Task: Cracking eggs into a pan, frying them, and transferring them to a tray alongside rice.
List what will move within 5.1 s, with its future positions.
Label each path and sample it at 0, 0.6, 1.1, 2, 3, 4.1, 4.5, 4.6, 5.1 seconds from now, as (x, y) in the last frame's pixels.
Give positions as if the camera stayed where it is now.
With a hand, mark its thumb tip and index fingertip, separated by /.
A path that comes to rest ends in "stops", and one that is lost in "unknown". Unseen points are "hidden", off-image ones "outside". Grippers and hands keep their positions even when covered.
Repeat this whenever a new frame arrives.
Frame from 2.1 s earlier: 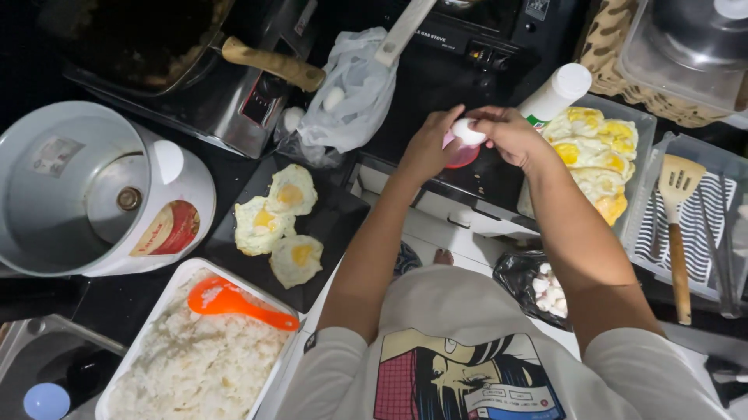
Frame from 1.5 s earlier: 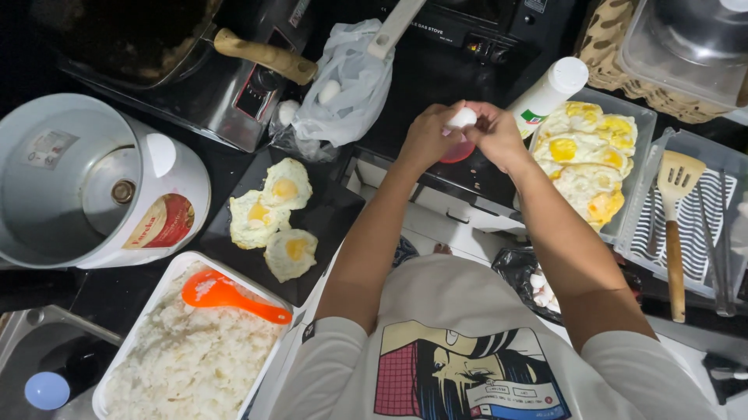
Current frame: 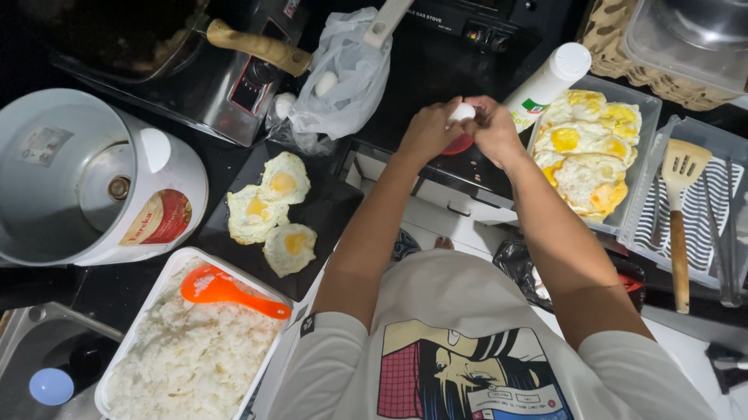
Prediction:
white egg: (462, 113) (462, 112) (462, 113) (472, 117) (507, 160) hidden hidden hidden hidden
white seasoning bottle: (546, 87) (546, 87) (546, 87) (546, 87) (546, 87) (546, 87) (498, 72) (521, 77) (544, 86)
left hand: (460, 122)/(462, 101) (458, 122)/(461, 99) (459, 123)/(461, 100) (447, 125)/(461, 104) (507, 171)/(514, 138) (423, 215)/(420, 176) (380, 222)/(374, 188) (380, 224)/(371, 190) (387, 219)/(380, 185)
right hand: (462, 123)/(462, 102) (461, 122)/(459, 103) (462, 124)/(461, 104) (474, 129)/(468, 108) (506, 179)/(520, 155) (503, 84)/(602, 61) (488, 86)/(521, 33) (497, 97)/(488, 52) (501, 95)/(475, 71)

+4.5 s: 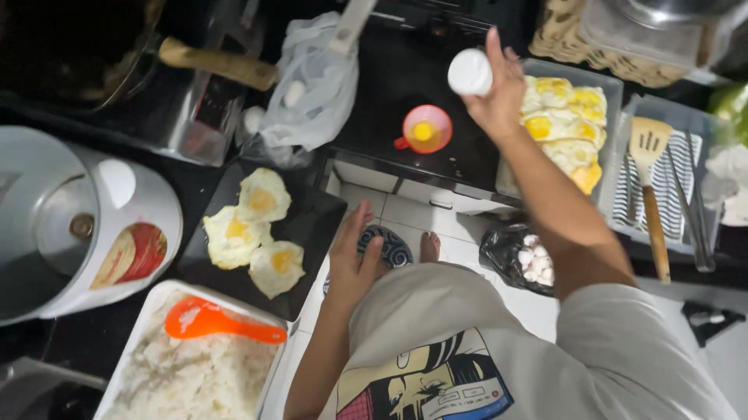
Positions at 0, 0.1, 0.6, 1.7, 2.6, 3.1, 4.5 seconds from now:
white seasoning bottle: (477, 75) (502, 79) (524, 87) (553, 42) (485, 77) stops
slotted spatula with wooden handle: (650, 192) (650, 192) (650, 192) (650, 192) (650, 192) (650, 192) (669, 179)
crumpled white cloth: (729, 184) (729, 184) (729, 184) (729, 184) (715, 182) outside outside
left hand: (377, 239)/(366, 204) (376, 241)/(363, 206) (383, 235)/(371, 200) (392, 240)/(381, 207) (476, 255)/(468, 221) outside (411, 169)/(388, 149)
right hand: (466, 87)/(495, 34) (476, 98)/(465, 56) (481, 96)/(453, 75) (548, 39)/outside (714, 185)/(735, 183) outside (640, 241)/(661, 190)

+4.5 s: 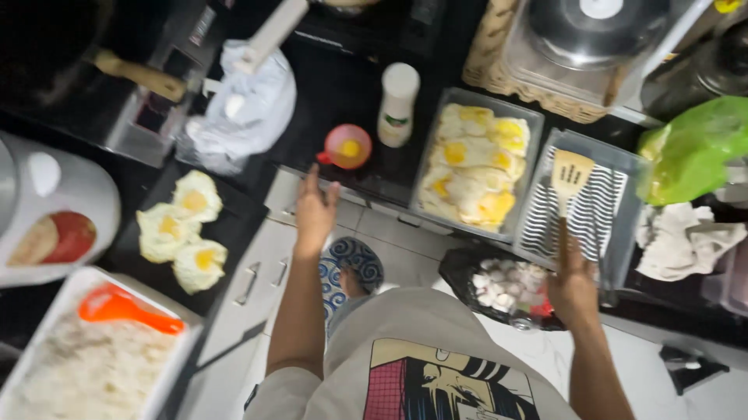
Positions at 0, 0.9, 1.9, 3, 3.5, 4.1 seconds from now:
small red cup: (347, 147) (355, 146) (333, 144) outside outside outside
slotted spatula with wooden handle: (565, 216) outside outside outside stops
left hand: (336, 186)/(317, 166) (337, 162)/(340, 168) (320, 174)/(329, 179) outside outside outside
right hand: (542, 273)/(564, 226) (534, 12)/outside (447, 12)/outside (505, 77)/(514, 19) (509, 111)/(516, 60) (504, 117)/(508, 67)

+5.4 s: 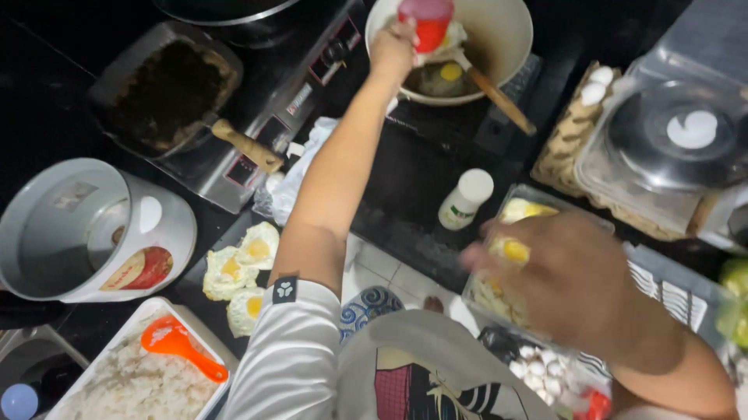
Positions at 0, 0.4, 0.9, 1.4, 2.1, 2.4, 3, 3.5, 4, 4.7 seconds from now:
white egg: (311, 167) (311, 167) (311, 167) (320, 166) (334, 165) (386, 231) (432, 237) (438, 233) (439, 232) (408, 217)
small red cup: (425, 22) (394, 80) (399, 208) (399, 208) (399, 208) (399, 208) (399, 208) (400, 212) (395, 224) (392, 239)
white plastic bag: (298, 175) (298, 175) (298, 175) (335, 157) (307, 165) (327, 161) stops
left hand: (409, 23)/(415, 32) (374, 103)/(385, 126) (424, 238)/(426, 232) (403, 226)/(397, 221) (334, 184)/(321, 203) (348, 186)/(328, 187) (385, 209)/(351, 201) (405, 229)/(401, 216) (395, 241)/(393, 228) (415, 227)/(425, 203)
right hand: (484, 267)/(495, 235) (411, 369)/(395, 352) (368, 239)/(356, 233) (340, 168)/(337, 152) (347, 176)/(349, 150) (404, 243)/(403, 216) (434, 246)/(447, 226) (440, 245)/(455, 224) (441, 240)/(456, 221) (423, 210)/(426, 201)

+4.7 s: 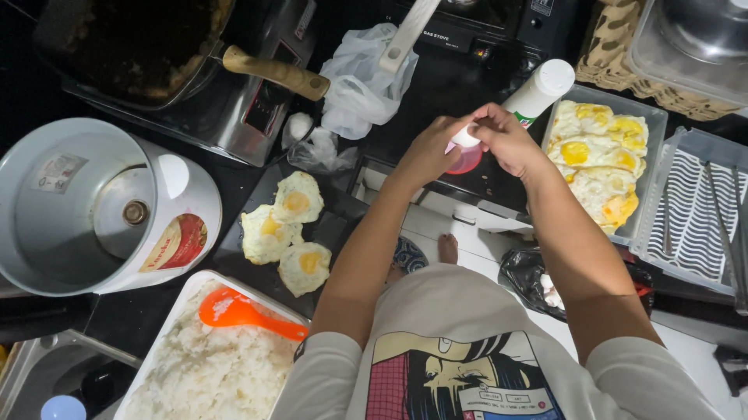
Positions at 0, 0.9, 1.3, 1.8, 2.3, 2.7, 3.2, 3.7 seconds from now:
left hand: (463, 150)/(474, 120) (458, 144)/(462, 117) (461, 142)/(464, 117) (460, 142)/(464, 117) (458, 145)/(465, 121) (456, 145)/(464, 123) (445, 148)/(463, 127) (453, 141)/(464, 112)
right hand: (469, 129)/(471, 119) (461, 140)/(461, 118) (460, 142)/(459, 120) (463, 139)/(464, 116) (464, 145)/(463, 124) (466, 145)/(464, 124) (475, 153)/(470, 137) (473, 148)/(481, 133)

